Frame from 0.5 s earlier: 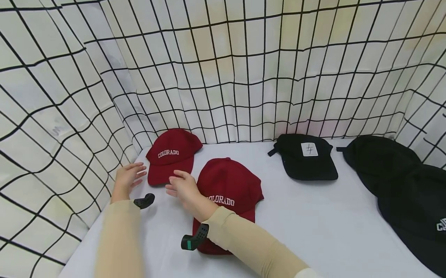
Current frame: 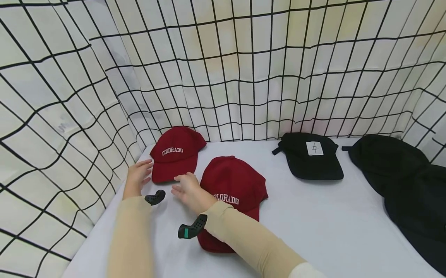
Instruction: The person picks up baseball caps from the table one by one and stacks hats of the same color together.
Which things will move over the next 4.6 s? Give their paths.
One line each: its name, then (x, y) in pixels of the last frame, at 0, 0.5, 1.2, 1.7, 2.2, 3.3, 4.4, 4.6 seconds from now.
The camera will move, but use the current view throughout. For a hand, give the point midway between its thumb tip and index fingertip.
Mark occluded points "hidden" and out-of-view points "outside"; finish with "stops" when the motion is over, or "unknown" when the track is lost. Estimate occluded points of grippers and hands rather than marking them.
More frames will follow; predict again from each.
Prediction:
red COLORADO baseball cap: (176, 153) (176, 153) (176, 152) (170, 149) (163, 142) (171, 133) (187, 124) (190, 122)
left hand: (143, 162) (143, 163) (141, 168) (137, 164) (133, 158) (137, 148) (152, 138) (155, 138)
right hand: (174, 175) (177, 174) (180, 170) (178, 169) (176, 161) (185, 143) (205, 133) (208, 132)

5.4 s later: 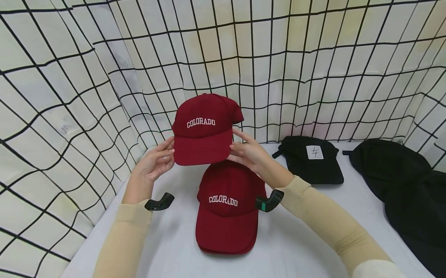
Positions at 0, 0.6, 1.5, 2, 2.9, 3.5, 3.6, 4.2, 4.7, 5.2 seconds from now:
red COLORADO baseball cap: (204, 128) (218, 133) (227, 140) (231, 145) (236, 156) (235, 163) (235, 163) (234, 171) (233, 178) (233, 179)
left hand: (168, 144) (180, 149) (188, 153) (191, 155) (195, 163) (194, 167) (194, 168) (194, 172) (197, 174) (198, 175)
right hand: (224, 137) (237, 141) (246, 150) (250, 158) (252, 172) (251, 181) (251, 181) (248, 190) (246, 198) (248, 197)

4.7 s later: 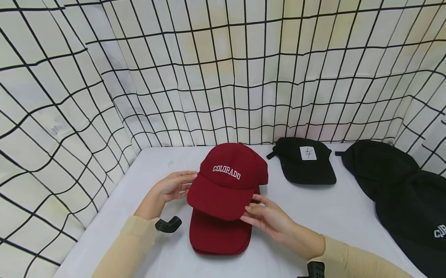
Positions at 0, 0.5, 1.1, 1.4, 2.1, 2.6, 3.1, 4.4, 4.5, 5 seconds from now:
red COLORADO baseball cap: (227, 178) (227, 180) (224, 184) (223, 187) (221, 196) (221, 198) (221, 200) (224, 203) stops
left hand: (191, 175) (192, 176) (188, 183) (187, 187) (184, 196) (185, 198) (185, 203) (184, 170) (188, 164) (228, 140)
right hand: (240, 199) (243, 198) (242, 199) (240, 201) (239, 208) (239, 212) (240, 212) (263, 193) (267, 189) (292, 166)

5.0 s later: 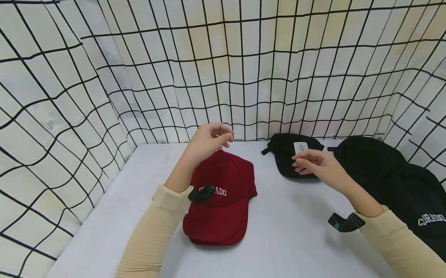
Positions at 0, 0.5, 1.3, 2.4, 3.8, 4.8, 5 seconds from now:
black cap with white patch: (295, 154) (295, 154) (295, 154) (301, 154) (314, 162) (313, 179) (312, 182)
left hand: (224, 136) (262, 128) (269, 151) (267, 156) (275, 164) (272, 177) (271, 179)
right hand: (286, 160) (304, 147) (317, 150) (316, 154) (330, 160) (331, 175) (330, 179)

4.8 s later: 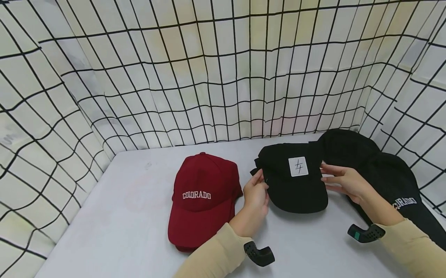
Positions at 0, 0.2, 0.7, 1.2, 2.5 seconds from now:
black cap with white patch: (293, 176) (293, 179) (291, 187) (291, 195) (289, 200)
left hand: (255, 176) (254, 178) (253, 187) (253, 195) (250, 201)
right hand: (312, 170) (311, 173) (308, 182) (308, 189) (308, 191)

